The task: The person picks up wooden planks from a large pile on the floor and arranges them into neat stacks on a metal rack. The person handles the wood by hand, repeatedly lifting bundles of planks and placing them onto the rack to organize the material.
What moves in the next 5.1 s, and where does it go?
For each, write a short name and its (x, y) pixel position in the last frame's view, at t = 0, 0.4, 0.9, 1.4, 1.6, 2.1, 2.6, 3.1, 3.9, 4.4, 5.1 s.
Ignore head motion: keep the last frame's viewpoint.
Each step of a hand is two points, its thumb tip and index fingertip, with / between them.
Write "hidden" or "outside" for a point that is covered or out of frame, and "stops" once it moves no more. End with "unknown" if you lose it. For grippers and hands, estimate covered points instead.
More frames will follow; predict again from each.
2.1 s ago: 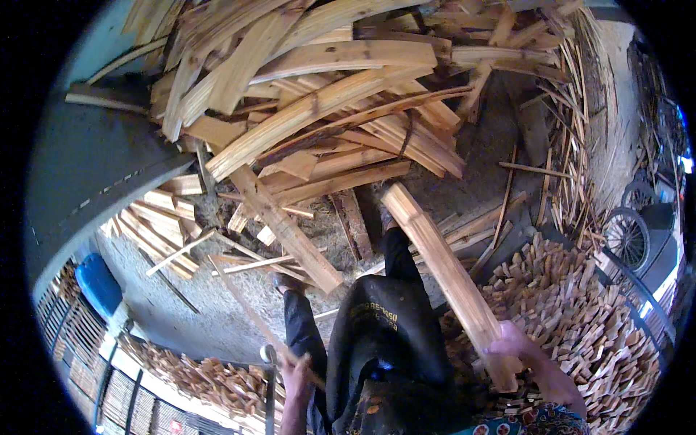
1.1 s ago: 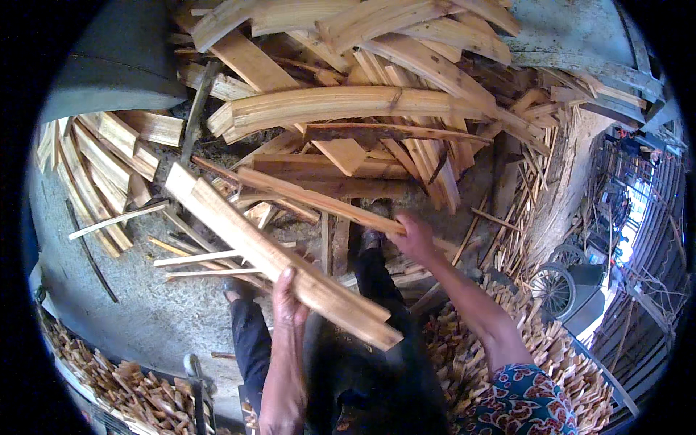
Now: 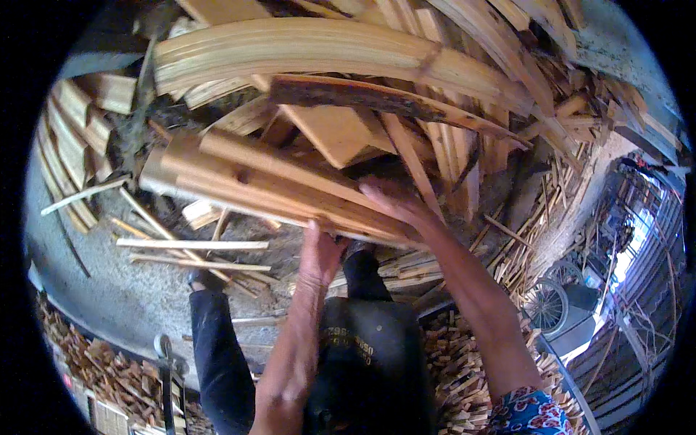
bundle of narrow wooden planks: (285, 190) (334, 255) (165, 291) (97, 364) (105, 398) (161, 422) stops
bundle of wide wooden planks: (451, 141) (451, 141) (451, 141) (451, 141) (451, 141) (451, 141) (451, 141) (451, 141) (443, 168) (407, 180) (397, 193)
left hand: (313, 221)/(325, 205) (335, 301)/(329, 269) (134, 328)/(144, 305) (113, 410)/(112, 379) outside/(118, 426) outside (156, 424)/(156, 421) (154, 319)/(148, 292) (404, 195)/(405, 191) (399, 218)/(382, 202) (384, 213)/(370, 197)
right hand: (365, 198)/(365, 182) (355, 366)/(346, 276) (127, 377)/(127, 314) outside/(98, 403) unknown

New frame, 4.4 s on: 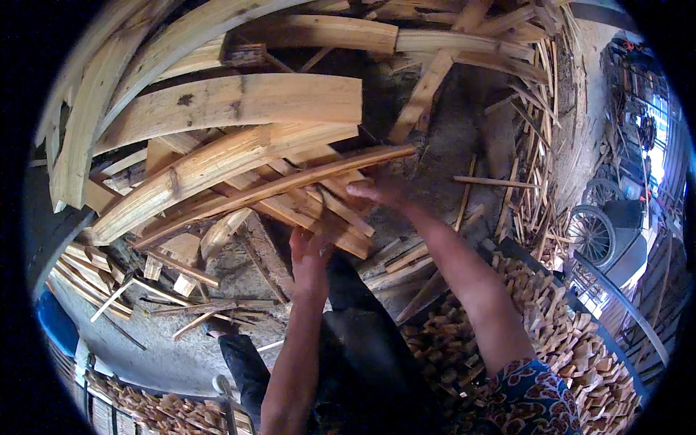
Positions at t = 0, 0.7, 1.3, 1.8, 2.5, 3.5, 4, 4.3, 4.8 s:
bundle of wide wooden planks: (304, 198) (303, 213) (318, 251) (314, 407) outside (187, 355) (138, 409) (155, 433) outside
left hand: (318, 234)/(307, 220) (309, 231)/(302, 217) (332, 285)/(312, 257) outside/(373, 413) outside (187, 389)/(196, 369) outside/(165, 424) outside outside
right hand: (349, 190)/(352, 161) (344, 208)/(343, 185) (375, 262)/(367, 243) (418, 430)/(409, 394) outside (176, 386)/(189, 375) outside outside outside

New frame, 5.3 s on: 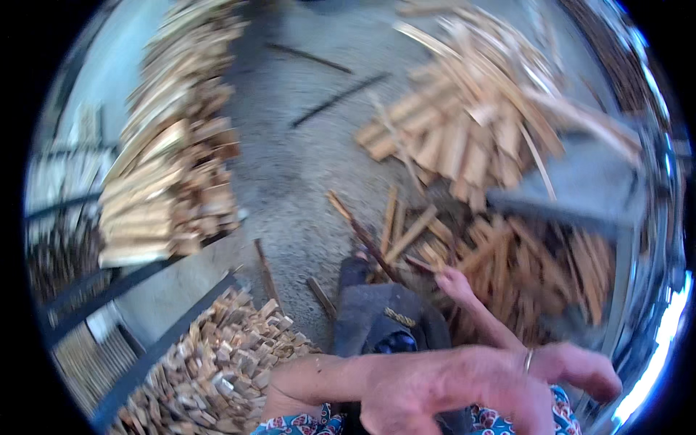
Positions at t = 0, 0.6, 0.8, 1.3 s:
thin wood strip with bark edge: (461, 285) (461, 285) (461, 285) (442, 289)
left hand: outside (512, 379)/(541, 387) (507, 365)/(537, 368) (441, 264)/(434, 261)
right hand: (434, 279)/(432, 276) (414, 343)/(413, 340) (439, 325)/(445, 320) (451, 308)/(453, 304)

